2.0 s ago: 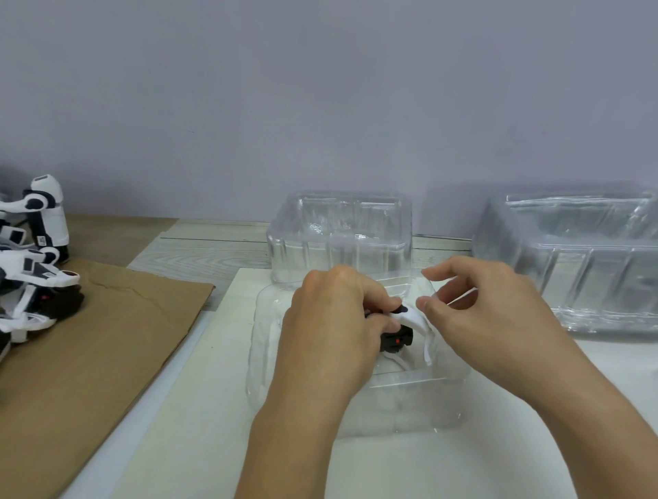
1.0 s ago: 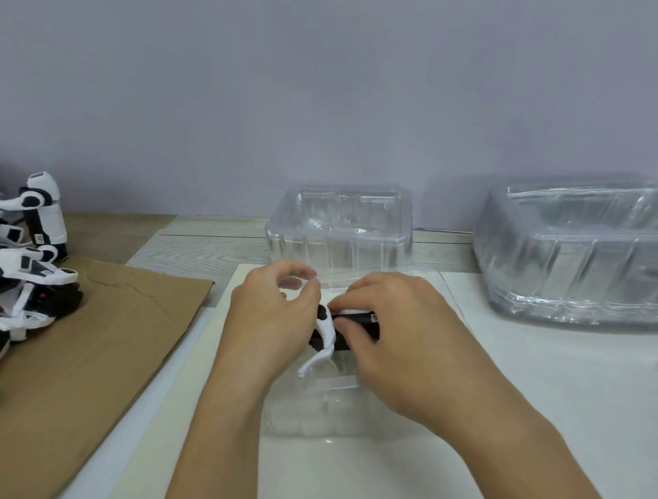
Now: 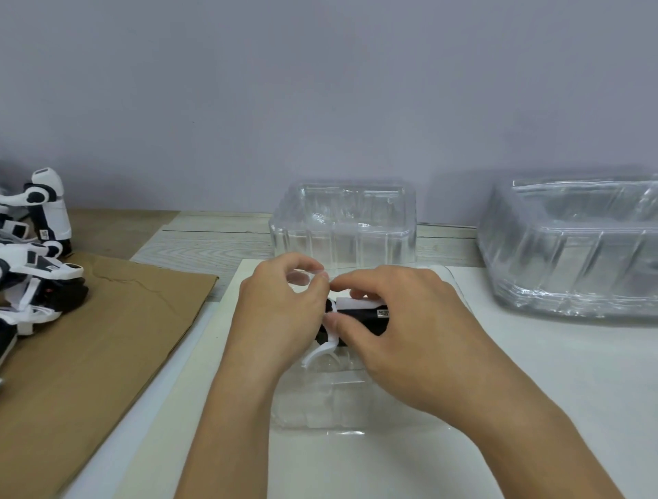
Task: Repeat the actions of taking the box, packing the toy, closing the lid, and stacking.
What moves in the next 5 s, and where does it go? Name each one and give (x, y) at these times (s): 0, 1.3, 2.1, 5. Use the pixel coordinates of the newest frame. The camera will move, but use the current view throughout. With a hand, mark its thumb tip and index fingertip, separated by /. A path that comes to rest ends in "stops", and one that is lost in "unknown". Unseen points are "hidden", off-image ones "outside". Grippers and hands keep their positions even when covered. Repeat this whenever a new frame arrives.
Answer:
black and white robot dog toy: (365, 322) (369, 314) (385, 287) (354, 224)
clear plastic blister tray: (365, 362) (376, 352) (394, 311) (331, 216)
left hand: (321, 268)/(330, 265) (445, 332)/(403, 292) (467, 369)/(417, 256) (267, 186)/(355, 201)
right hand: (323, 310)/(314, 285) (425, 277)/(395, 260) (470, 211)/(451, 203) (415, 217)/(400, 218)

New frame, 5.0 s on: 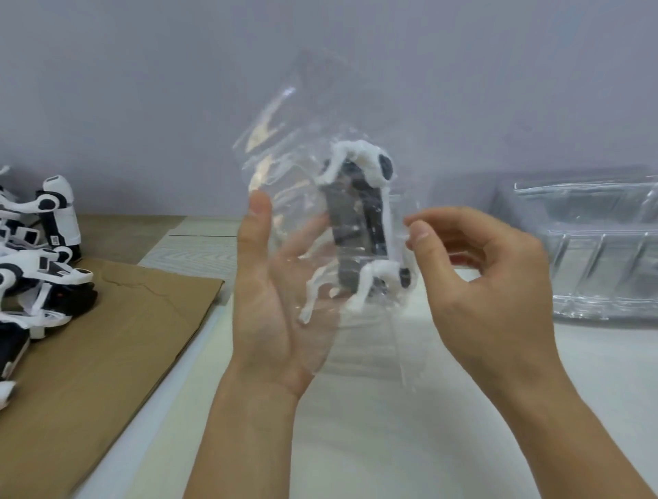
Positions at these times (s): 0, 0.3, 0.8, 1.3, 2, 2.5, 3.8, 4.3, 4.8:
black and white robot dog toy: (357, 228) (396, 243) (387, 246) (380, 236) (370, 316) (657, 362) stops
clear plastic blister tray: (334, 221) (372, 246) (366, 248) (401, 238) (388, 344) (635, 411) stops
stack of small clear plastic trays: (358, 231) (358, 231) (358, 231) (358, 231) (358, 231) (358, 231) (358, 231) (358, 231) (347, 238)
left hand: (272, 193)/(358, 206) (328, 211)/(389, 229) (326, 214)/(384, 232) (375, 214)/(390, 222) (455, 418)/(403, 282) (361, 248)/(348, 254) (321, 266)/(337, 267) (320, 268)/(322, 198) (345, 281)/(349, 218)
right hand: (417, 221)/(402, 222) (441, 212)/(440, 162) (426, 217)/(426, 172) (469, 218)/(453, 177) (567, 212)/(542, 169) (488, 215)/(438, 201) (442, 272)/(426, 280) (442, 271)/(425, 272) (412, 271)/(395, 243)

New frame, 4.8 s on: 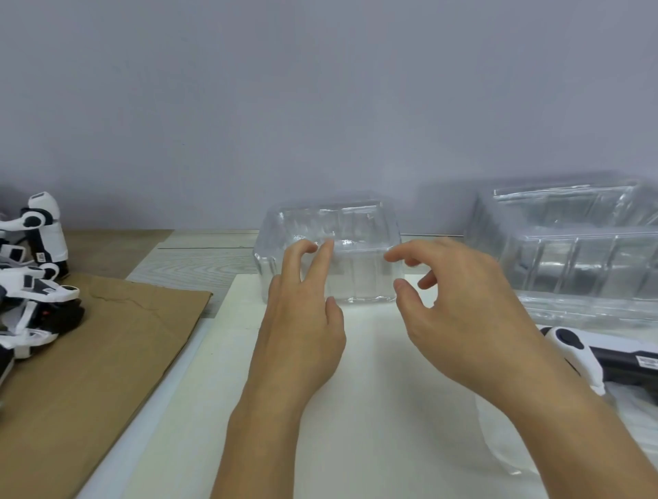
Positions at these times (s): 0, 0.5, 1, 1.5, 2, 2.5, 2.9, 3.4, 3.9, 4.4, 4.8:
stack of small clear plastic trays: (329, 250) (343, 270) (365, 245) (363, 212) (359, 215) (358, 216) (357, 218) (360, 218) (384, 223) (371, 219) (295, 211)
left hand: (332, 291)/(334, 229) (348, 290)/(354, 269) (314, 234)/(288, 206) (341, 241)/(343, 247) (322, 243)/(339, 245) (322, 245)/(343, 247) (327, 249)/(347, 249) (354, 262)/(353, 250) (340, 259)/(358, 256) (314, 254)/(342, 251) (250, 258)/(266, 248)
right hand: (395, 280)/(378, 252) (371, 293)/(363, 255) (414, 258)/(412, 247) (395, 245)/(404, 255) (395, 243)/(402, 250) (397, 246)/(399, 248) (397, 252)/(395, 251) (402, 246)/(402, 255) (374, 249)/(393, 269) (377, 248)/(378, 261) (420, 228)/(409, 249)

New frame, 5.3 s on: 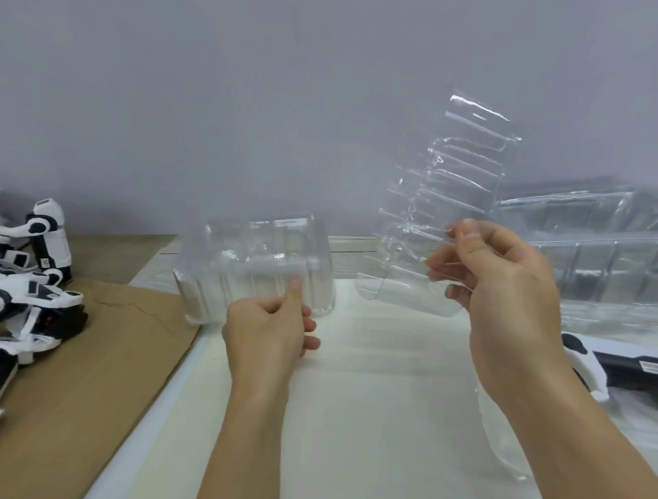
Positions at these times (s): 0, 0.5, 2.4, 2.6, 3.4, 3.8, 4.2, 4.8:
stack of small clear plastic trays: (257, 270) (364, 253) stops
clear plastic blister tray: (442, 206) (375, 226) (252, 310) (294, 368) (347, 356) stops
black and white robot dog toy: hidden hidden hidden hidden hidden hidden (69, 354) (154, 404)
black and white robot dog toy: hidden hidden hidden hidden hidden hidden (136, 270) (166, 256)
left hand: (291, 279)/(307, 307) (353, 252)/(353, 256) unknown
right hand: (460, 221)/(446, 235) (391, 250)/(393, 260) (297, 378)/(277, 323) (297, 391)/(271, 346) (306, 334)/(303, 287) (310, 325)/(303, 282) (311, 325)/(300, 285) (309, 330)/(296, 290)

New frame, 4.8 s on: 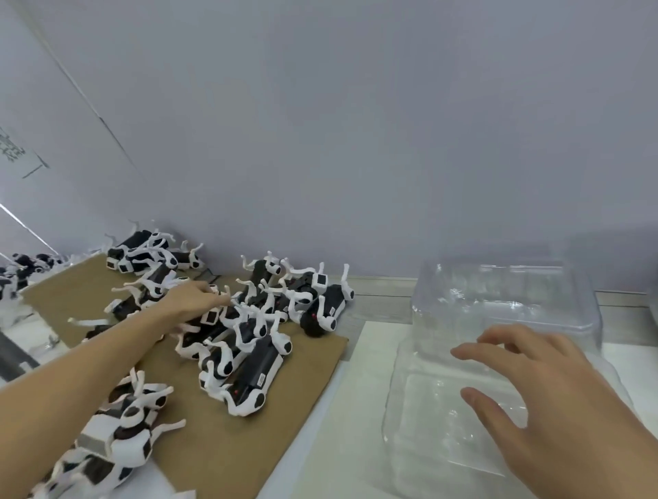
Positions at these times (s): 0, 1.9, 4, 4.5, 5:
black and white robot dog toy: hidden hidden (250, 332) (251, 413) (251, 413)
left hand: (231, 298)/(217, 301) (114, 454)/(91, 444) (261, 287)/(265, 265) unknown
right hand: (448, 386)/(432, 343) (466, 394)/(439, 345) (454, 379)/(436, 344) unknown

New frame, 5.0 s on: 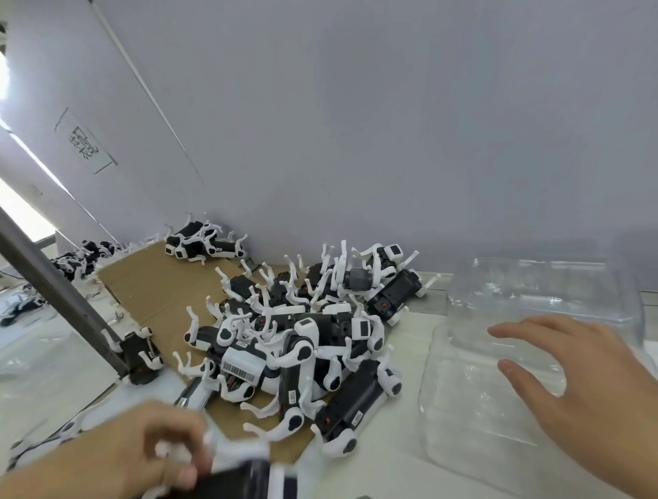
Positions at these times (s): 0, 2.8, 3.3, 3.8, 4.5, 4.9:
black and white robot dog toy: hidden (87, 466) (162, 405) (265, 222) (557, 268) (574, 260)

